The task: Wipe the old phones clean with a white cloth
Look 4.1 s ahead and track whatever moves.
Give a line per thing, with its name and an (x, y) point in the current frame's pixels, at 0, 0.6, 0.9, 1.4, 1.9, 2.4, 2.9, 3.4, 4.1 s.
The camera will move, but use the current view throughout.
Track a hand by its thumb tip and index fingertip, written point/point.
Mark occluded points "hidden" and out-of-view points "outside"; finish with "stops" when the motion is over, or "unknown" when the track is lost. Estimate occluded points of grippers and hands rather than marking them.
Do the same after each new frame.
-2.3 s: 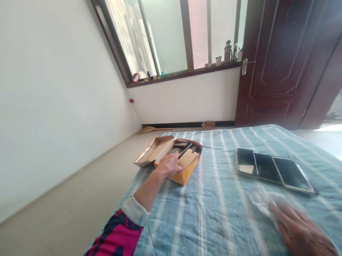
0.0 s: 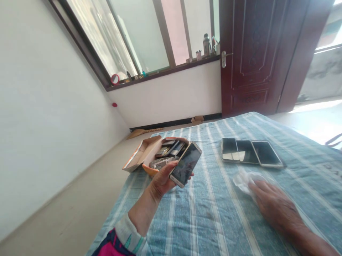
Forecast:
gold smartphone: (186, 164) (209, 185) (214, 188) (226, 195) (223, 201) (219, 203) stops
white cloth: (246, 181) (247, 180) (247, 179) (247, 179) (247, 179) (215, 191) (211, 191) (217, 183) (223, 178)
left hand: (179, 161)/(190, 166) (200, 176)/(214, 187) (207, 180)/(216, 190) (221, 211)/(219, 185) (212, 204)/(207, 181) (198, 211)/(196, 192) (201, 212)/(201, 199) (202, 215)/(204, 201) (203, 219)/(203, 196)
right hand: (258, 192)/(248, 188) (260, 192)/(252, 191) (259, 191)/(252, 190) (259, 190)/(253, 190) (262, 187)/(250, 182) (225, 205)/(213, 199) (218, 201)/(210, 196) (221, 192)/(215, 193) (235, 189)/(223, 182)

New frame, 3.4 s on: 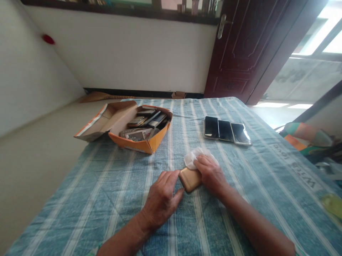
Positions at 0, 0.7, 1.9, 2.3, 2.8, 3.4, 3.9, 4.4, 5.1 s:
gold smartphone: (194, 176) (196, 176) (198, 172) (198, 175) (200, 171) (189, 162) (186, 165) (187, 166) (194, 170)
white cloth: (196, 158) (201, 154) (211, 171) (203, 158) (224, 168) (207, 153) (212, 155) (204, 159) (204, 158)
left hand: (179, 187)/(182, 174) (180, 189)/(183, 170) (190, 180)/(194, 172) (192, 191)/(193, 175) (189, 187)/(192, 178) (179, 162)/(180, 170) (178, 170)/(177, 163) (187, 186)/(182, 157) (191, 190)/(185, 156)
right hand: (198, 166)/(192, 167) (211, 163)/(201, 157) (224, 183)/(211, 176) (211, 168)/(201, 161) (231, 172)/(220, 164) (211, 155)/(202, 147) (220, 154)/(213, 148) (208, 172)/(203, 163) (216, 165)/(203, 158)

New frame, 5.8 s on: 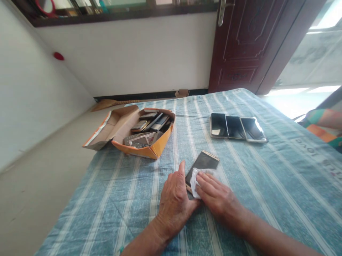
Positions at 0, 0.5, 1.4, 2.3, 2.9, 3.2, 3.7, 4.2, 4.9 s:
white cloth: (200, 181) (200, 170) (197, 172) (199, 175) (199, 187) (198, 185) (197, 182) (194, 172) (198, 184)
right hand: (203, 195)/(195, 190) (204, 179)/(197, 174) (193, 182)/(188, 178) (201, 189)/(193, 183) (205, 199)/(195, 192) (198, 198)/(191, 190) (197, 196)/(191, 191) (189, 186)/(187, 183) (204, 196)/(194, 189)

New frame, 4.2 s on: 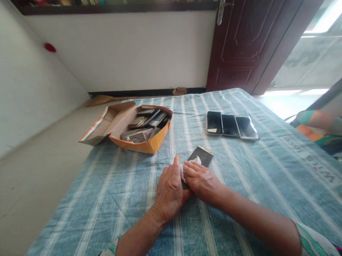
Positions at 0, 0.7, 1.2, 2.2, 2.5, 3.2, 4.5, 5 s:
white cloth: (189, 167) (192, 177) (204, 157) (201, 174) (203, 191) (206, 194) (200, 186) (206, 175)
left hand: (189, 183)/(179, 155) (190, 184)/(179, 156) (188, 183)/(180, 155) (196, 188)/(192, 165) (200, 195)/(205, 185) (203, 198)/(207, 202) (198, 196)/(205, 199) (190, 187)/(193, 178)
right hand: (184, 180)/(182, 177) (198, 188)/(188, 182) (214, 161)/(206, 161) (212, 176)/(206, 182) (209, 189)/(202, 198) (203, 188)/(197, 185) (197, 190)/(192, 184) (210, 176)/(204, 170)

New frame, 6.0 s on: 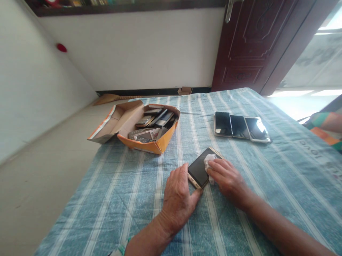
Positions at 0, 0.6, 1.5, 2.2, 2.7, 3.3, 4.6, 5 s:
white cloth: (211, 165) (188, 160) (217, 162) (210, 175) (216, 168) (203, 183) (205, 188) (204, 190)
left hand: (195, 185)/(190, 165) (192, 181)/(184, 158) (195, 184)/(188, 162) (193, 183)/(189, 163) (194, 185)/(191, 164) (191, 186)/(192, 165) (187, 182)/(192, 169) (189, 181)/(192, 168)
right hand: (213, 173)/(206, 172) (185, 171)/(188, 175) (222, 160)/(221, 164) (207, 183)/(204, 189) (214, 172)/(211, 177) (202, 195)/(202, 203) (207, 197)/(204, 207) (205, 197)/(202, 206)

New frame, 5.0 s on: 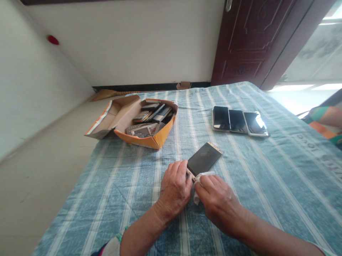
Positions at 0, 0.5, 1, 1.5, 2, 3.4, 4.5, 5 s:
white cloth: (200, 183) (206, 170) (205, 171) (205, 171) (211, 162) (187, 159) (200, 157) (207, 164)
right hand: (202, 190)/(199, 198) (212, 171)/(209, 178) (212, 172)/(208, 178) (209, 173)/(206, 180) (216, 160)/(212, 166) (190, 157)/(192, 162) (196, 167)/(196, 171) (205, 169)/(204, 174)

